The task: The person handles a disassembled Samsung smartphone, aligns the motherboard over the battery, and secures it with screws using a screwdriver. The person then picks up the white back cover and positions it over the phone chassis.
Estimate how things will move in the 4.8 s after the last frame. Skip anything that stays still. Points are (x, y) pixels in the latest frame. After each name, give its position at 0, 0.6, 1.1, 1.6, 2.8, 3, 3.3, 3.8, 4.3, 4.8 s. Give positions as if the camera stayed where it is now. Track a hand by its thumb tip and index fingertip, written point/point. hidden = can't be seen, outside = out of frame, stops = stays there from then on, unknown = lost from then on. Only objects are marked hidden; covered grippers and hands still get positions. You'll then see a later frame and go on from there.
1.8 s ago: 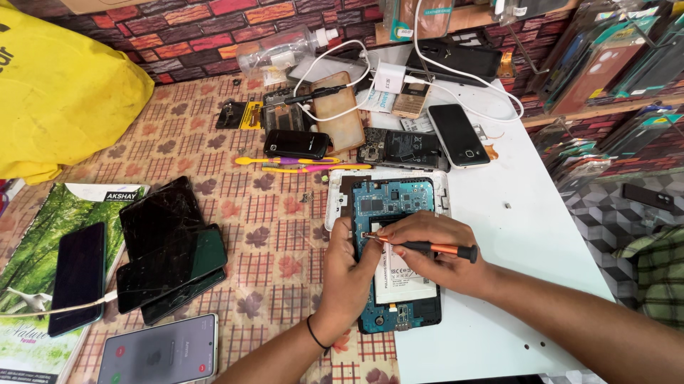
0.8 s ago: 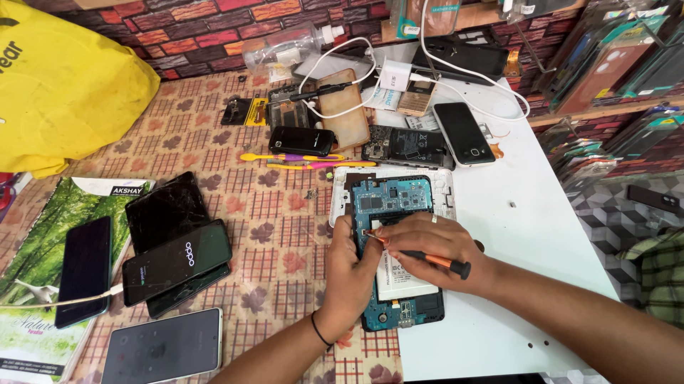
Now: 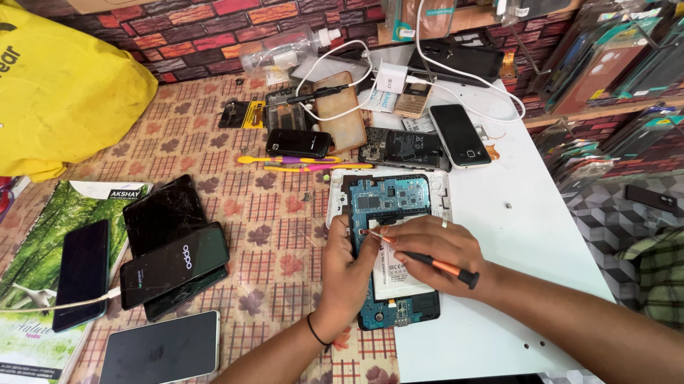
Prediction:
opened Samsung device with blue motherboard and white battery: (394, 253) (384, 239) (408, 251) (416, 249) (420, 243) (420, 242) (412, 233) (413, 237) (413, 238) (407, 237)
orange and black screwdriver: (422, 258) (459, 189) (451, 194) (454, 187) (458, 181) (458, 180) (473, 161) (425, 223) (420, 235) (414, 250)
left hand: (376, 236)/(371, 227) (360, 219)/(357, 214) (386, 228)/(382, 225) (379, 236)/(385, 222) (381, 229)/(387, 216) (380, 225)/(386, 214) (371, 218)/(373, 210) (375, 226)/(378, 214) (378, 225)/(379, 211) (380, 226)/(377, 203)
right hand: (396, 258)/(394, 242) (439, 197)/(441, 189) (399, 223)/(413, 196) (403, 222)/(410, 197) (409, 216)/(420, 182) (411, 215)/(422, 181) (460, 157)/(457, 150) (406, 228)/(394, 214) (403, 235)/(391, 213) (400, 244)/(386, 221)

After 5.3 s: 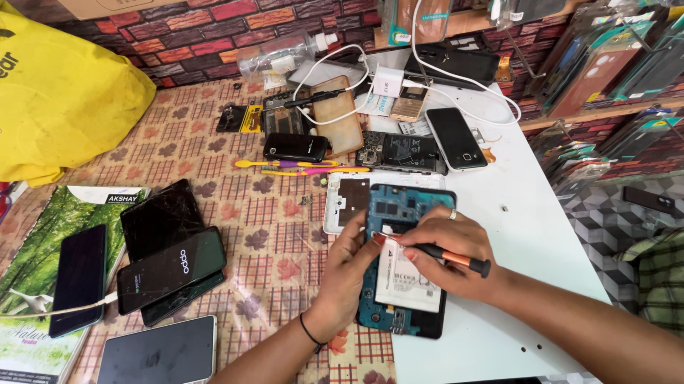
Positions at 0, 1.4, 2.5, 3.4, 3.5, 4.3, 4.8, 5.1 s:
left hand: (382, 239)/(384, 212) (391, 252)/(389, 217) (393, 250)/(392, 215) (394, 250)/(393, 218) (395, 247)/(394, 217) (390, 244)/(389, 215) (391, 255)/(386, 210) (394, 257)/(387, 213)

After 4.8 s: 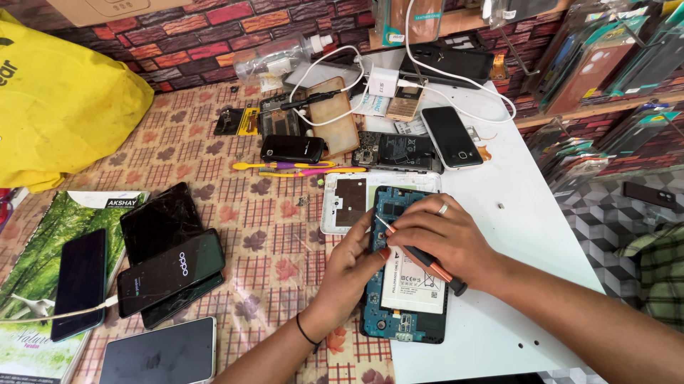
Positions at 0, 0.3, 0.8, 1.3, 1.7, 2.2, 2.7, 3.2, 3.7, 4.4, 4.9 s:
opened Samsung device with blue motherboard and white battery: (407, 263) (408, 267) (406, 279) stops
orange and black screwdriver: (422, 256) (421, 253) (422, 255) (419, 254) (425, 247) (426, 250) (433, 244) (445, 234) (448, 245) (444, 251) (443, 255)
left hand: (388, 254)/(382, 209) (390, 256)/(383, 212) (392, 257)/(393, 218) stops
right hand: (401, 252)/(394, 238) (404, 251)/(392, 233) (404, 259)/(392, 241) (399, 253)/(392, 240) (401, 250)/(394, 239) (400, 253)/(392, 242) (402, 247)/(399, 237) (413, 240)/(405, 230) (417, 251)/(415, 245) (413, 256)/(409, 248) (411, 258)/(408, 252)

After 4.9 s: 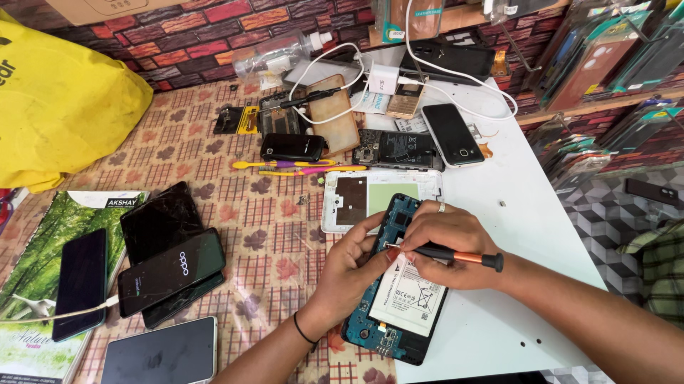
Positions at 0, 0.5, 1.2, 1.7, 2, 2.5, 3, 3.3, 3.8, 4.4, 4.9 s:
opened Samsung device with blue motherboard and white battery: (403, 278) (401, 277) (397, 272) (396, 271) (397, 271) (398, 272) (398, 271) (399, 271) (393, 257) (362, 223) (365, 223)
orange and black screwdriver: (445, 254) (439, 260) (430, 255) (440, 244) (440, 248) (437, 246) (437, 247) (435, 248) (463, 214) (423, 222) (426, 222)
left hand: (394, 255)/(390, 216) (390, 252)/(386, 213) (385, 246)/(382, 209) (382, 245)/(380, 210) (384, 247)/(381, 209) (387, 249)/(383, 210) (387, 250)/(382, 209) (391, 251)/(382, 210) (377, 235)/(368, 208) (333, 214)/(321, 196) (332, 211)/(330, 193)
right hand: (412, 257)/(409, 251) (408, 254)/(401, 247) (394, 254)/(393, 240) (408, 248)/(404, 235) (406, 255)/(405, 244) (404, 254)/(403, 244) (402, 256)/(402, 245) (401, 255)/(401, 246) (426, 202)/(423, 194) (391, 235)/(386, 226) (392, 235)/(391, 228)

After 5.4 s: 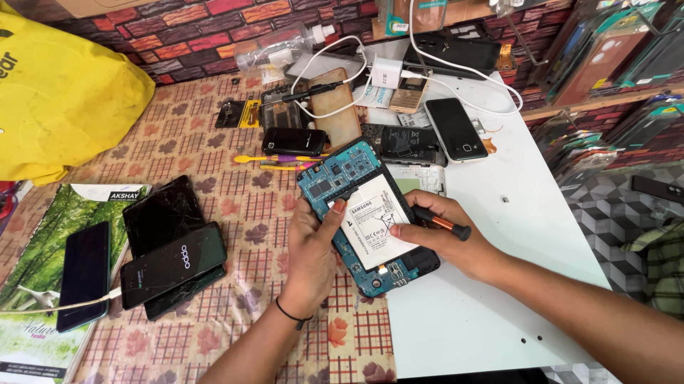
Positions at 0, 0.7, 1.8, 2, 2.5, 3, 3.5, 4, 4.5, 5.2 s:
opened Samsung device with blue motherboard and white battery: (368, 217) (335, 200) (347, 222) (348, 223) (354, 227) (353, 227) (354, 222) (365, 196) (359, 188) (361, 192)
orange and black screwdriver: (432, 218) (424, 218) (408, 268) (406, 271) (407, 282) (399, 285) (396, 295) (400, 289) (405, 275) (464, 198)
left hand: (340, 203)/(336, 189) (304, 195)/(299, 180) (318, 203)/(315, 193) (320, 203)/(315, 192) (325, 204)/(321, 191) (325, 205)/(320, 192) (323, 200)/(318, 187) (369, 229)/(341, 172) stops
right hand: (395, 231)/(394, 224) (390, 227)/(388, 228) (393, 289)/(387, 271) (392, 282)/(387, 278) (389, 282)/(395, 288) (385, 291)/(392, 290) (384, 291)/(387, 292) (386, 280)/(392, 281) (382, 273)/(394, 270) (427, 193)/(454, 175)

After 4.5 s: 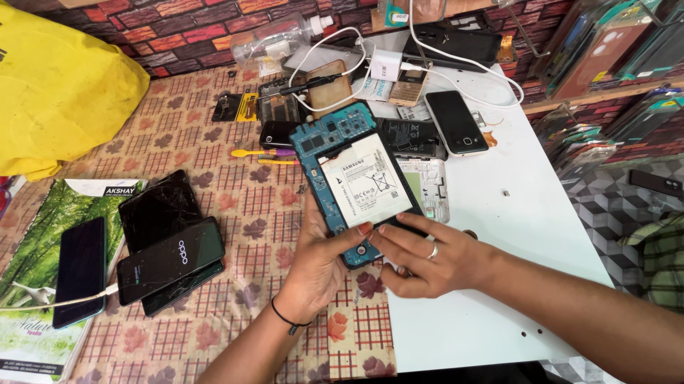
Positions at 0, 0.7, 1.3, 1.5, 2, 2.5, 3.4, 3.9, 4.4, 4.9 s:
opened Samsung device with blue motherboard and white battery: (357, 183) (359, 188) (352, 188) (356, 191) (363, 188) (364, 186) (385, 229) (392, 239) (397, 236) (398, 237)
orange and black screwdriver: (404, 272) (464, 193) (444, 197) (445, 202) (449, 210) (452, 207) (454, 195) (446, 201) (447, 193) (488, 178)
left hand: (368, 228)/(335, 169) (364, 226)/(335, 170) (357, 215)/(336, 178) (356, 215)/(338, 177) (363, 219)/(346, 179) (368, 221)/(343, 176) (338, 195)/(351, 186) (376, 233)/(374, 211) (381, 233)/(377, 213) (383, 235)/(379, 212)
right hand: (381, 270)/(393, 267) (426, 189)/(453, 171) (403, 216)/(422, 192) (404, 218)/(423, 194) (408, 220)/(431, 196) (413, 209)/(435, 195) (411, 205)/(434, 188) (409, 216)/(427, 193) (414, 197)/(428, 184) (470, 156)/(446, 155)

